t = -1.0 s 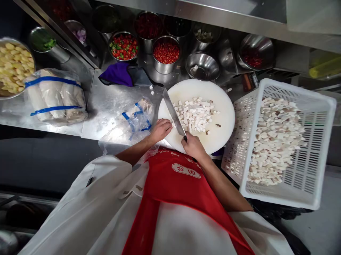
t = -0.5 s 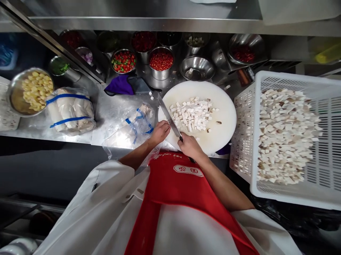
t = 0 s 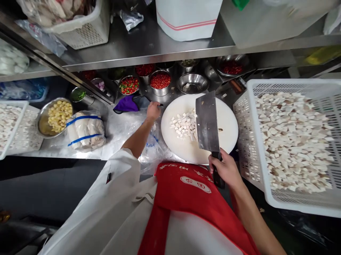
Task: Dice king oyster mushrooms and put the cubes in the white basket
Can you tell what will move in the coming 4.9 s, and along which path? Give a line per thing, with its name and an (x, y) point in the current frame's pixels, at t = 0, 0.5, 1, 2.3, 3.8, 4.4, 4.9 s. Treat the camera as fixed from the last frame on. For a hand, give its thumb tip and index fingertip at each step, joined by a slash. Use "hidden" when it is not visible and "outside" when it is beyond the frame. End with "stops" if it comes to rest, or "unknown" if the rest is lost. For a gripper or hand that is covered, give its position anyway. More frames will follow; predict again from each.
steel cleaver with black handle: (209, 131) (208, 129) (230, 140) (204, 154) (264, 157) (224, 124) (202, 123)
pile of diced mushroom cubes: (184, 125) (184, 125) (204, 122) (217, 122) (232, 114) (210, 107) (209, 108)
left hand: (158, 110)/(160, 106) (156, 108)/(156, 108) (186, 121)/(186, 116) (201, 137)/(198, 128) (220, 99)/(214, 96) (189, 109)/(187, 103) (201, 107)/(198, 103)
right hand: (209, 157)/(211, 157) (207, 164)/(206, 145) (218, 167)/(223, 154) (202, 165)/(202, 163) (272, 191)/(263, 182) (220, 142)/(225, 142) (203, 141)/(204, 139)

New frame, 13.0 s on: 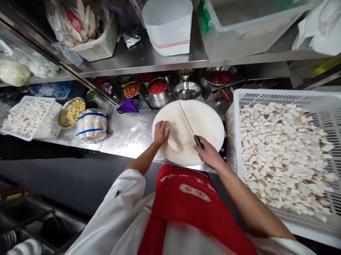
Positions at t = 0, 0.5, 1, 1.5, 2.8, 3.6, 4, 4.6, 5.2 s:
steel cleaver with black handle: (191, 127) (186, 137) (178, 142) (173, 130) (175, 141) (174, 133) (178, 134) (177, 143) (173, 134)
left hand: (169, 129)/(167, 123) (172, 138)/(172, 135) (172, 137)/(173, 135) (172, 138)/(171, 134) (169, 137)/(170, 133) (170, 138)/(171, 134) stops
right hand: (195, 146)/(195, 138) (191, 158)/(191, 154) (185, 164)/(183, 158) (180, 146)/(177, 144) (181, 159)/(179, 153) (178, 151)/(177, 146) (181, 154)/(181, 150) (182, 163)/(182, 159) (177, 150)/(176, 150)

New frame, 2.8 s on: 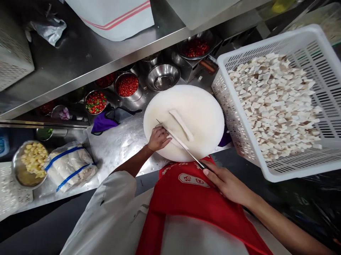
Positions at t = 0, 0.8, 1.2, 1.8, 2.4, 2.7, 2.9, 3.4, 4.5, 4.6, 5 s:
steel cleaver with black handle: (181, 144) (175, 135) (180, 138) (182, 146) (171, 135) (171, 137) (168, 136) (178, 124) (199, 154) (191, 149) (177, 145)
king oyster mushroom: (172, 139) (172, 138) (173, 136) (173, 139) (172, 137) (173, 136) (172, 134) (173, 134) (164, 136) (167, 137) (170, 139)
left hand: (170, 139)/(169, 135) (171, 140)/(171, 135) (172, 141)/(169, 135) (172, 141)/(169, 136) (172, 141)/(169, 137) (171, 141)/(170, 136) (171, 141)/(169, 136) (169, 138)/(172, 133) (164, 133)/(162, 136) (171, 136)/(165, 141) (168, 137)/(163, 130)
right hand: (201, 165)/(192, 156) (190, 154)/(184, 146) (198, 159)/(191, 150) (205, 169)/(198, 159) (190, 154)/(186, 151) (185, 154)/(183, 153) (179, 152)/(178, 150) (189, 146)/(186, 138) (208, 173)/(199, 161) (204, 168)/(194, 158) (191, 161)/(182, 150)

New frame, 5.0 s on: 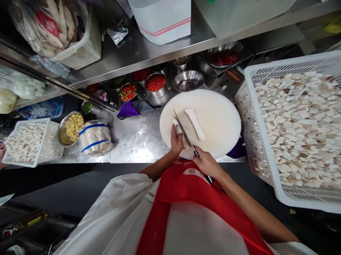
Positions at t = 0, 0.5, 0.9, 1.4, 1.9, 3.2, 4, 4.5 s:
steel cleaver with black handle: (186, 135) (189, 135) (193, 130) (192, 140) (186, 132) (183, 130) (222, 127) (204, 145)
king oyster mushroom: (181, 134) (183, 132) (182, 132) (181, 131) (181, 132) (183, 129) (187, 130) (187, 130)
long mushroom slice: (196, 124) (196, 124) (196, 124) (196, 124) (196, 124) (196, 124) (197, 124) (189, 106)
left hand: (180, 132)/(176, 124) (183, 132)/(182, 125) (183, 140)/(184, 138) (183, 139)/(185, 138) (183, 139)/(184, 138) (181, 139)/(182, 137) (189, 122)/(192, 120) (182, 102)/(179, 98)
right hand: (196, 156)/(190, 146) (198, 157)/(192, 146) (201, 155)/(200, 150) (197, 165)/(197, 166) (192, 154)/(192, 154) (186, 153)/(187, 152) (215, 162)/(213, 159) (210, 179)/(204, 169)

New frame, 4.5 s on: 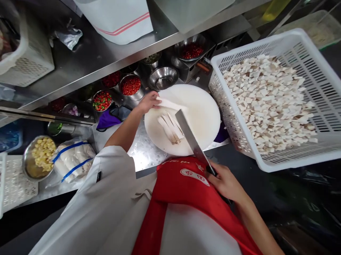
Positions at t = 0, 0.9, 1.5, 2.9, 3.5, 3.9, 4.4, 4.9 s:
steel cleaver with black handle: (192, 140) (174, 131) (167, 128) (164, 131) (176, 123) (212, 135) (202, 118) (197, 115)
king oyster mushroom: (170, 128) (169, 128) (171, 126) (172, 124) (171, 125) (177, 124) (177, 118) (174, 121)
long mushroom slice: (169, 104) (166, 128) (168, 133) hidden hidden hidden hidden hidden
left hand: (162, 102)/(158, 99) (171, 142)/(169, 136) (170, 141)/(167, 132) (165, 134)/(161, 125) (166, 135)/(167, 122) (175, 134)/(185, 123) (184, 123)/(175, 112) (186, 123)/(175, 114)
right hand: (205, 172)/(197, 163) (186, 152)/(185, 146) (180, 148)/(180, 145) (167, 153)/(168, 143) (183, 156)/(178, 142) (210, 164)/(211, 159) (213, 138)/(205, 128) (212, 135)/(203, 128)

